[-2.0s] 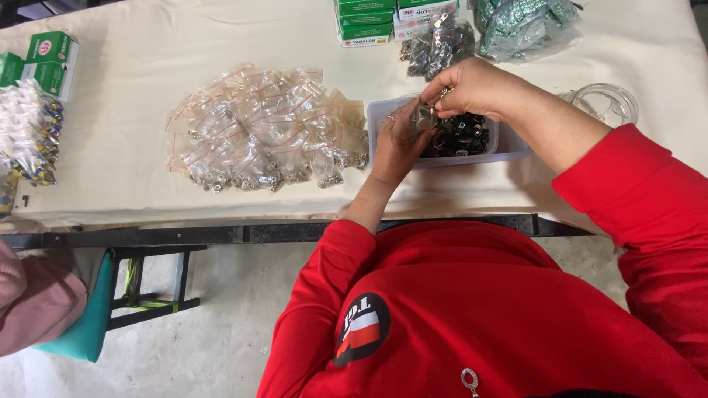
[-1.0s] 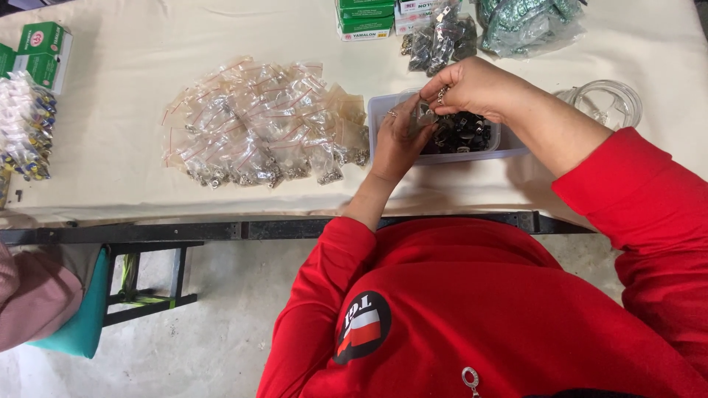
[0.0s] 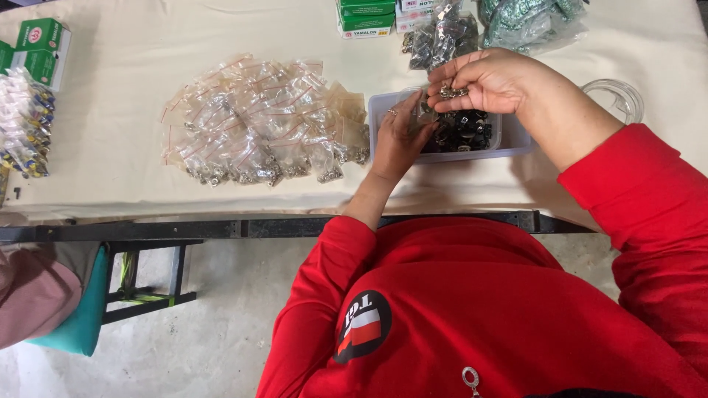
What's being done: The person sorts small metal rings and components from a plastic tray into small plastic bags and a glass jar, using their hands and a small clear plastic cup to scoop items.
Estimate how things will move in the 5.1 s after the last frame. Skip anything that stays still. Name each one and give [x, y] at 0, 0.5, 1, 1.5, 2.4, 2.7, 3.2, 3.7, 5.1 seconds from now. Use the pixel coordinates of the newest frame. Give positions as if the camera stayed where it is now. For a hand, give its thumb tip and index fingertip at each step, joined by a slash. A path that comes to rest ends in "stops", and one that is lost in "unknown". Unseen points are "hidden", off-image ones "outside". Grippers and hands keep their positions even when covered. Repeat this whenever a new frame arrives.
small clear plastic zip bag: [421, 114] [421, 112] [422, 113] [421, 112] [421, 114] [414, 118] [421, 110] [420, 109] [488, 129]
handful of small silver metal fasteners: [450, 91] [435, 99] [443, 93] [436, 95] hidden hidden [427, 108] hidden [472, 130]
left hand: [435, 125]/[420, 91] [434, 126]/[419, 91] [434, 126]/[419, 91] [434, 125]/[418, 90] [432, 125]/[417, 93] [427, 123]/[414, 109] [432, 123]/[415, 89] [432, 124]/[413, 90] outside/[594, 354]
right hand: [455, 89]/[433, 81] [445, 99]/[425, 95] [457, 96]/[431, 82] [452, 96]/[429, 86] [438, 97]/[419, 95] [411, 99]/[403, 93] [429, 65]/[409, 78] [449, 62]/[405, 67] [517, 121]/[507, 105]

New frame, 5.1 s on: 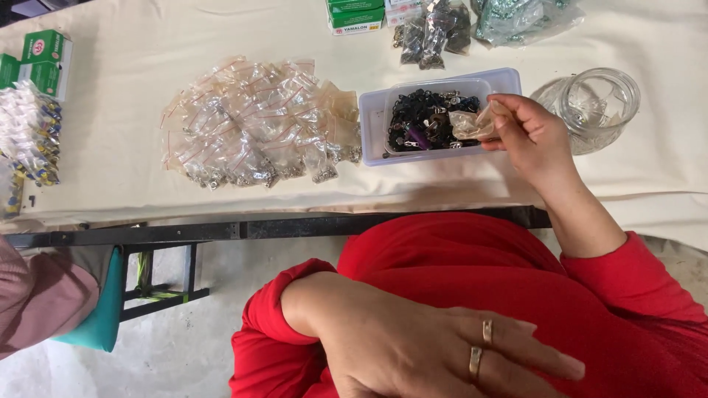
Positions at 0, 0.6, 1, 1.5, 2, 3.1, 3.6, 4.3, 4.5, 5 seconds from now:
small clear plastic zip bag: [473, 124] [474, 125] [458, 126] [448, 126] [431, 115] hidden hidden hidden hidden hidden
handful of small silver metal fasteners: [458, 125] [458, 126] [444, 123] [427, 120] [411, 117] hidden hidden hidden hidden [442, 126]
left hand: outside/[547, 361] outside [458, 173]/[441, 98] [426, 147]/[437, 97] [429, 140]/[393, 89] [439, 140]/[445, 99] [434, 137]/[424, 112] [421, 123]/[426, 123] [416, 124]/[422, 122] [417, 114]/[425, 111]
right hand: [502, 114]/[493, 97] [503, 118]/[495, 97] [481, 108]/[476, 103] [469, 117]/[463, 116] [454, 122]/[453, 118] [436, 108]/[438, 114] [442, 99]/[434, 108] [440, 101]/[432, 104] stops

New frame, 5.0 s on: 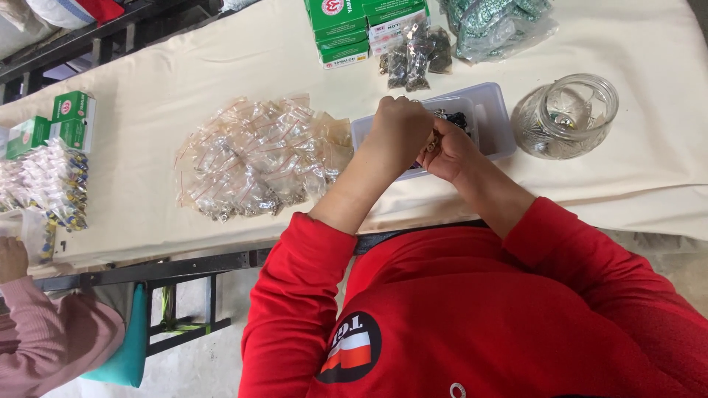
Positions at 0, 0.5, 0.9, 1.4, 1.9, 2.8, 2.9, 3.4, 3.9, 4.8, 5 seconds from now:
small clear plastic zip bag: hidden hidden [419, 133] [411, 123] [414, 131] [403, 129] [406, 131] [404, 137] [409, 138] [413, 137] [413, 134]
handful of small silver metal fasteners: [433, 143] [437, 140] [442, 135] [440, 142] [446, 142] [454, 116] [451, 111] [444, 119] [446, 129] [448, 123] [463, 113]
left hand: [405, 135]/[413, 131] [412, 148]/[415, 129] [416, 149]/[418, 124] [409, 138]/[404, 107] [415, 146]/[413, 115] [419, 140]/[403, 109] [421, 140]/[406, 112] [426, 145]/[411, 116] [431, 147]/[419, 118] [429, 147]/[413, 120] [423, 145]/[409, 119]
right hand: [429, 117]/[423, 119] [430, 117]/[425, 119] [440, 110]/[430, 112] [428, 118]/[424, 128] [425, 128]/[429, 130] [447, 116]/[435, 108] [445, 112]/[431, 103] [438, 120]/[424, 115] [441, 127]/[427, 122] [441, 118]/[427, 116] [447, 97]/[439, 103]

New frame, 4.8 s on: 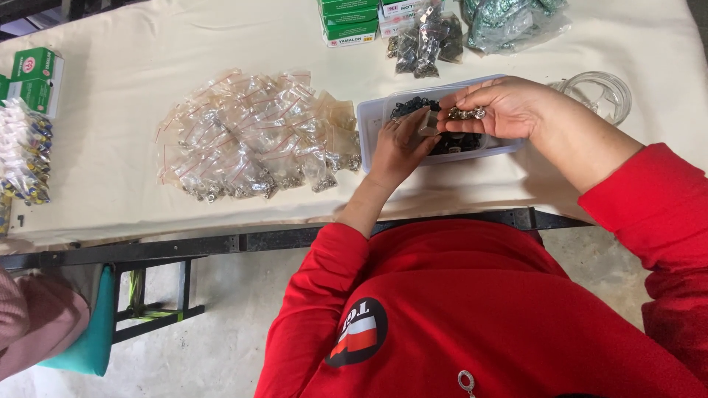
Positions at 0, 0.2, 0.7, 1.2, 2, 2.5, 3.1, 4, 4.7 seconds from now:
small clear plastic zip bag: [425, 125] [426, 121] [398, 111] [397, 113] [392, 115] [398, 117] [427, 118] stops
handful of small silver metal fasteners: [465, 113] [479, 104] hidden hidden hidden hidden hidden [460, 92] [447, 97]
left hand: [440, 137]/[427, 107] [435, 134]/[424, 106] [411, 120]/[395, 90] [409, 123]/[393, 92] [406, 124]/[388, 96] [409, 127]/[395, 101] [436, 134]/[425, 104] stops
right hand: [458, 107]/[443, 104] [465, 86]/[455, 92] [445, 142]/[444, 140] [449, 127]/[450, 129] [456, 138]/[464, 139] [465, 122]/[461, 126] [447, 99]/[444, 104] [459, 86]/[444, 72] [448, 80]/[450, 65]

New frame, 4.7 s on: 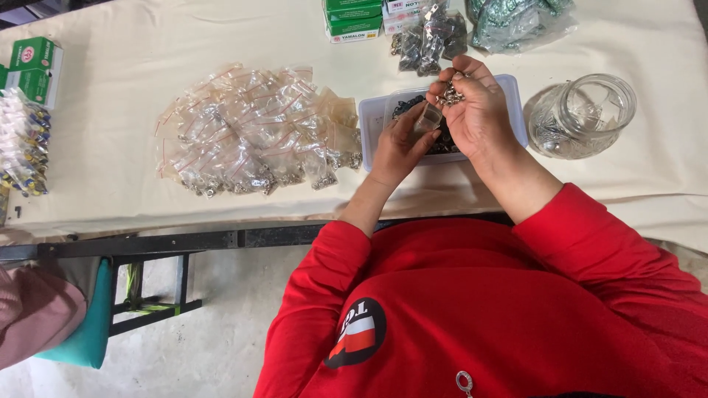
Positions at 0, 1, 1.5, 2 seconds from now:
right hand: [452, 79]/[455, 63] [450, 90]/[444, 89] [433, 94]/[427, 92] [429, 98]/[418, 102]

